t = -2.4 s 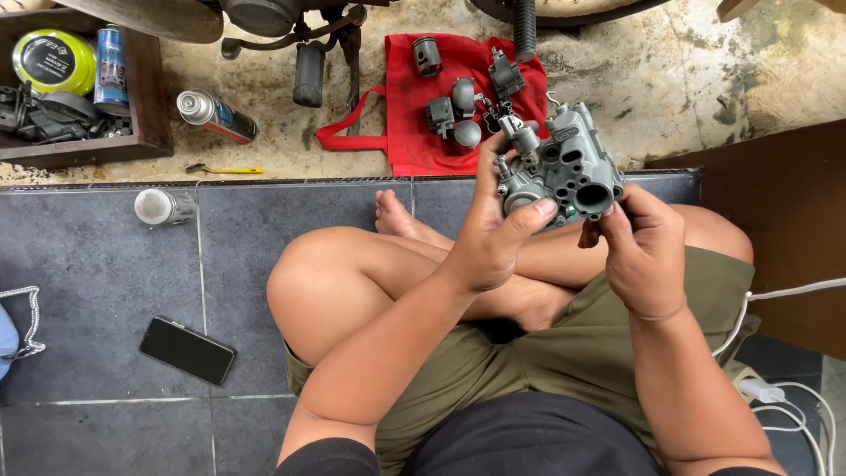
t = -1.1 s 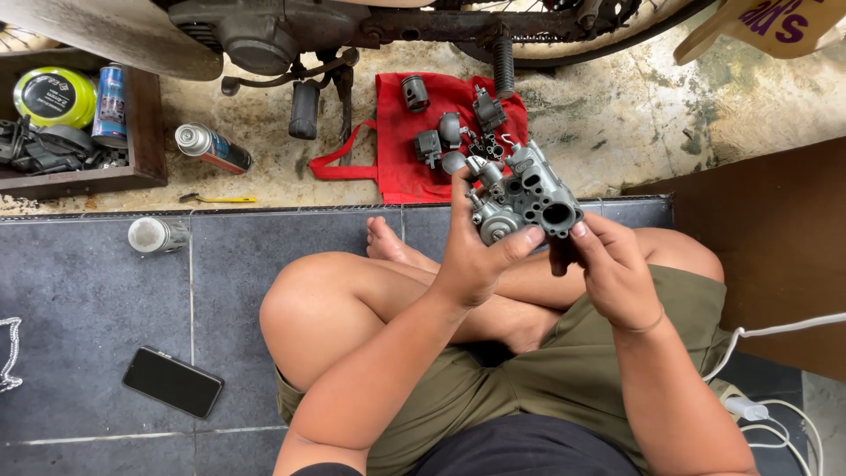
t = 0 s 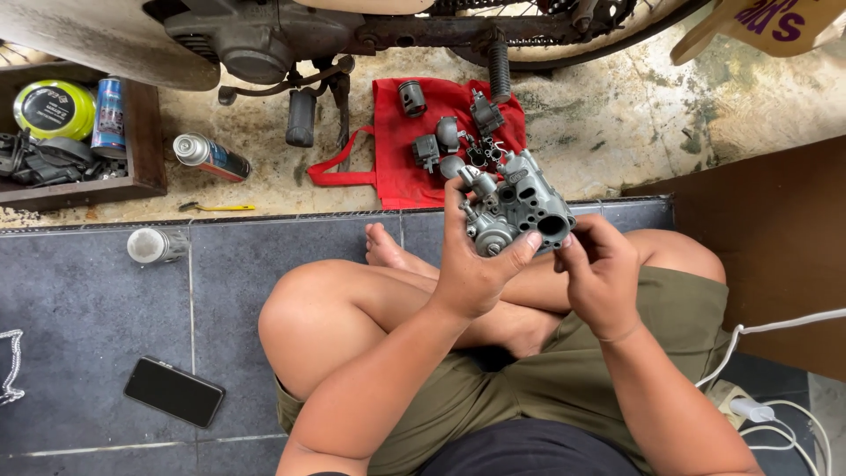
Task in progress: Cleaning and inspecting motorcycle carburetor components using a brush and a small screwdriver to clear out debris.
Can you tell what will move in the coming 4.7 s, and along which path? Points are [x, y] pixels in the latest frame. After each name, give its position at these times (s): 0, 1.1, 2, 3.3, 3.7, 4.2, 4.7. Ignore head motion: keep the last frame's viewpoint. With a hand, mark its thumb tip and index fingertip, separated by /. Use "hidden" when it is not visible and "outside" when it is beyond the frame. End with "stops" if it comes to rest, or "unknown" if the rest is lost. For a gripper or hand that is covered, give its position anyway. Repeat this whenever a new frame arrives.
grey metal carburetor body: [516, 206] [511, 205] [506, 200] [518, 214] [517, 217] [532, 218] [536, 225]
left hand: [534, 238]/[485, 181] [531, 233]/[483, 178] [522, 228]/[471, 176] [535, 253]/[486, 189] [542, 253]/[488, 196] [557, 271]/[501, 191] [556, 289]/[513, 192]
right hand: [567, 231]/[553, 235] [569, 230]/[548, 231] [565, 218]/[550, 233] [567, 227]/[571, 244] [563, 233]/[543, 256] [579, 244]/[552, 237] [615, 268]/[584, 275]

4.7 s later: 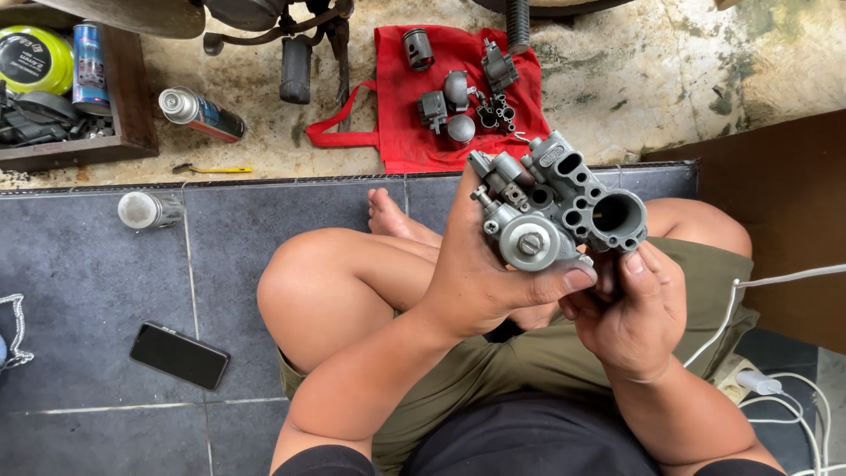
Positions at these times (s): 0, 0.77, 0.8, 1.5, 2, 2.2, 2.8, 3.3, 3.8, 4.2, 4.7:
grey metal carburetor body: [555, 205] [571, 261] [572, 263] [579, 287] [542, 208] [456, 145] [459, 134] [473, 152] [487, 163] [489, 169] [516, 218]
left hand: [577, 281]/[533, 169] [604, 358]/[542, 221] [603, 358]/[540, 226] [599, 343]/[543, 261] [549, 284]/[483, 156] [474, 214]/[413, 118] [485, 176]/[436, 93] [484, 193]/[442, 102] [501, 200]/[472, 114] [499, 199]/[475, 114] [522, 233]/[522, 180]
right hand: [638, 254]/[603, 260] [614, 290]/[647, 299] [615, 294]/[654, 305] [607, 313]/[635, 335] [634, 258]/[730, 229] [555, 159]/[569, 126] [520, 230]/[521, 221] [524, 216]/[523, 207] [516, 227]/[522, 221] [521, 218]/[526, 211] [542, 187]/[534, 172]

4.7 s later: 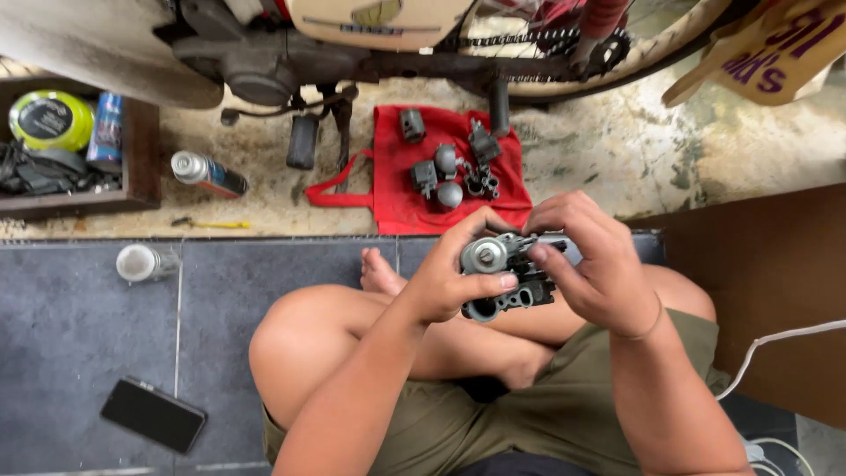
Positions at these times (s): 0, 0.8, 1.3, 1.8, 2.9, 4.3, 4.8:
grey metal carburetor body: [509, 274] [514, 274] [514, 271] [511, 274] [497, 255] [506, 267] [473, 215]
left hand: [515, 287]/[514, 237] [535, 299]/[529, 251] [534, 287]/[530, 246] [519, 260]/[529, 242] [442, 222]/[484, 211] [468, 243]/[497, 225] [414, 184]/[445, 172]
right hand: [533, 247]/[525, 233] [557, 269]/[556, 273] [556, 255]/[544, 267] [551, 249]/[544, 250] [558, 258]/[562, 250] [574, 270]/[574, 266] [523, 252]/[527, 253]

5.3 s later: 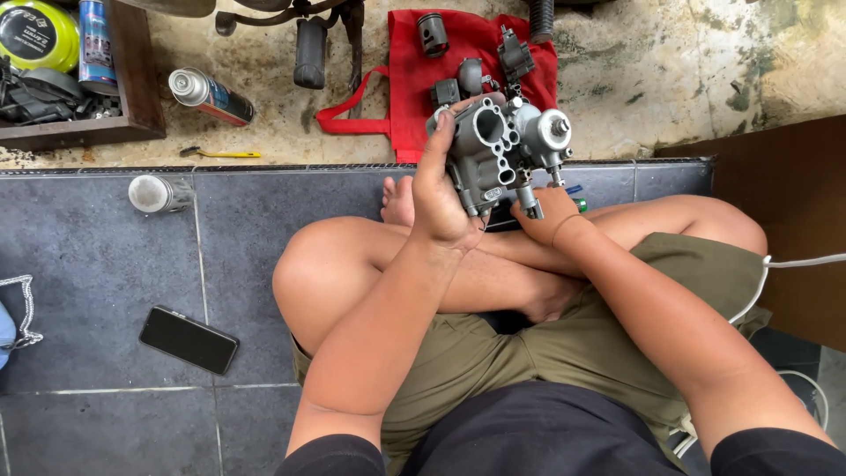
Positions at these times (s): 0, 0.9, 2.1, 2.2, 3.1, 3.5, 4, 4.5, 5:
grey metal carburetor body: [502, 152] [495, 166] [548, 249] [567, 284] [542, 209] [543, 212] [602, 330] [521, 183] [519, 162]
green-handled screwdriver: [562, 208] [700, 236] [708, 190] [679, 194] [601, 276] [589, 225] [576, 168] hidden hidden
left hand: [442, 106]/[483, 93] [465, 141]/[508, 114] [498, 222]/[577, 212] [511, 252]/[593, 243] [488, 160]/[557, 158] [495, 178]/[562, 171] [547, 298]/[624, 273] [461, 151]/[530, 132] [443, 126]/[484, 120]
right hand: [528, 213]/[537, 215] [706, 252]/[673, 217] [715, 189]/[695, 184] [682, 194]/[662, 195] [576, 254]/[575, 222] [575, 255]/[581, 176] [576, 177]/[573, 169] [581, 182]/[601, 159] [555, 149]/[537, 103]

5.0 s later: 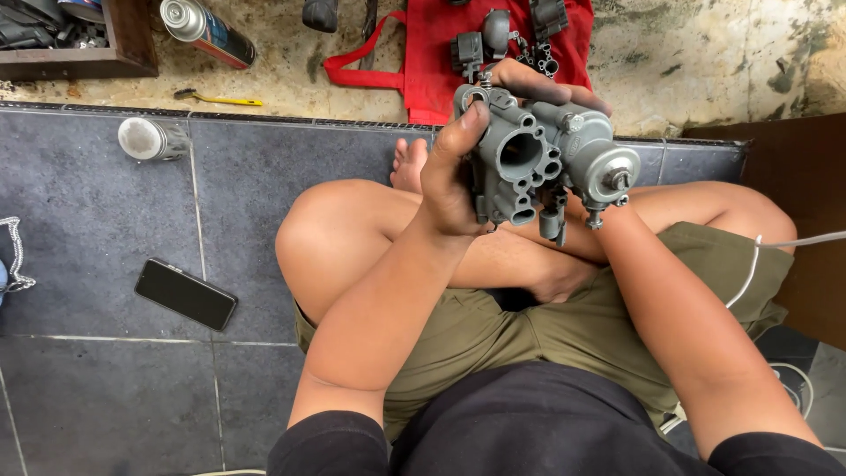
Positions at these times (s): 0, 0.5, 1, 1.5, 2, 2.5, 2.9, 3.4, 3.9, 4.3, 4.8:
grey metal carburetor body: [542, 159] [522, 178] [534, 182] [544, 194] [553, 199] [564, 259] [570, 275] [567, 256] [576, 262] [567, 248] [576, 257]
blue-handled cleaning brush: hidden hidden [720, 159] [732, 178] [735, 151] [723, 421] [662, 406] [623, 359] [634, 366] [665, 362] [654, 345]
left hand: [460, 113]/[506, 108] [460, 137]/[526, 113] [507, 149]/[559, 129] [531, 162]/[577, 151] [529, 163]/[574, 156] [517, 284]/[589, 225] [522, 313]/[597, 248] [515, 272]/[587, 219] [529, 284]/[595, 229] [529, 285]/[587, 215] [549, 300]/[594, 222]
right hand: [580, 141]/[568, 91] [569, 204]/[554, 197] [627, 186]/[634, 179] [639, 184]/[631, 191] [683, 178]/[670, 163] [750, 380]/[741, 402] [614, 383]/[612, 354] [589, 295]/[599, 296] [595, 303]/[601, 311] [628, 287]/[641, 290] [626, 281]/[623, 275]

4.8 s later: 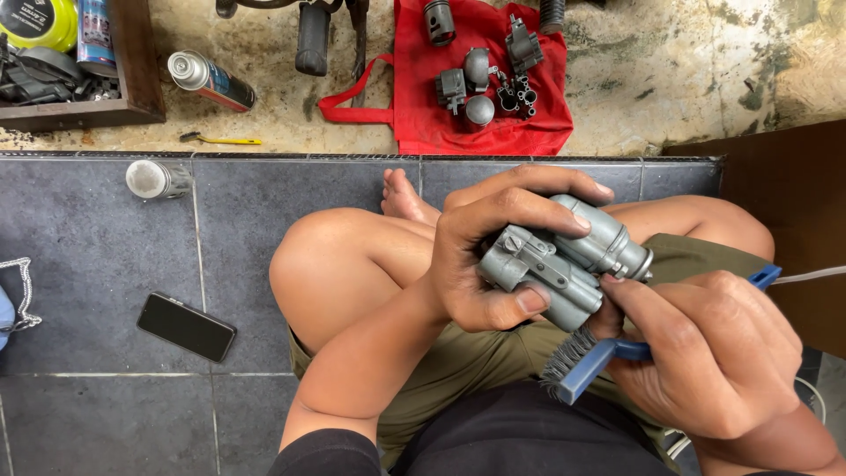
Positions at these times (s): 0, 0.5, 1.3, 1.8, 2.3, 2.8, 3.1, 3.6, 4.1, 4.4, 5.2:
grey metal carburetor body: [566, 260] [563, 237] [559, 226] [566, 245] [570, 251] [575, 253] [575, 250] [570, 245] [569, 240] [567, 247] [567, 248]
blue-handled cleaning brush: [648, 344] [643, 308] [684, 301] [654, 321] [647, 324] [662, 347] [663, 342] [658, 330] [645, 351] [638, 367] [634, 366]
left hand: [542, 302]/[581, 227] [544, 275]/[576, 208] [535, 221]/[572, 179] [552, 283]/[580, 208] [553, 295]/[584, 218] [562, 296]/[585, 217] [567, 299]/[585, 214] [559, 293]/[580, 209] [546, 284]/[574, 202] [543, 290]/[574, 207] [541, 293]/[575, 210]
right hand: [618, 284]/[614, 277] [594, 253]/[612, 253] [617, 254]/[639, 239] [603, 264]/[620, 259] [602, 266]/[622, 269] [615, 293]/[654, 315] [612, 286]/[652, 301] [610, 268]/[657, 272] [601, 293]/[632, 293] [597, 297]/[632, 306] [599, 302]/[633, 305]

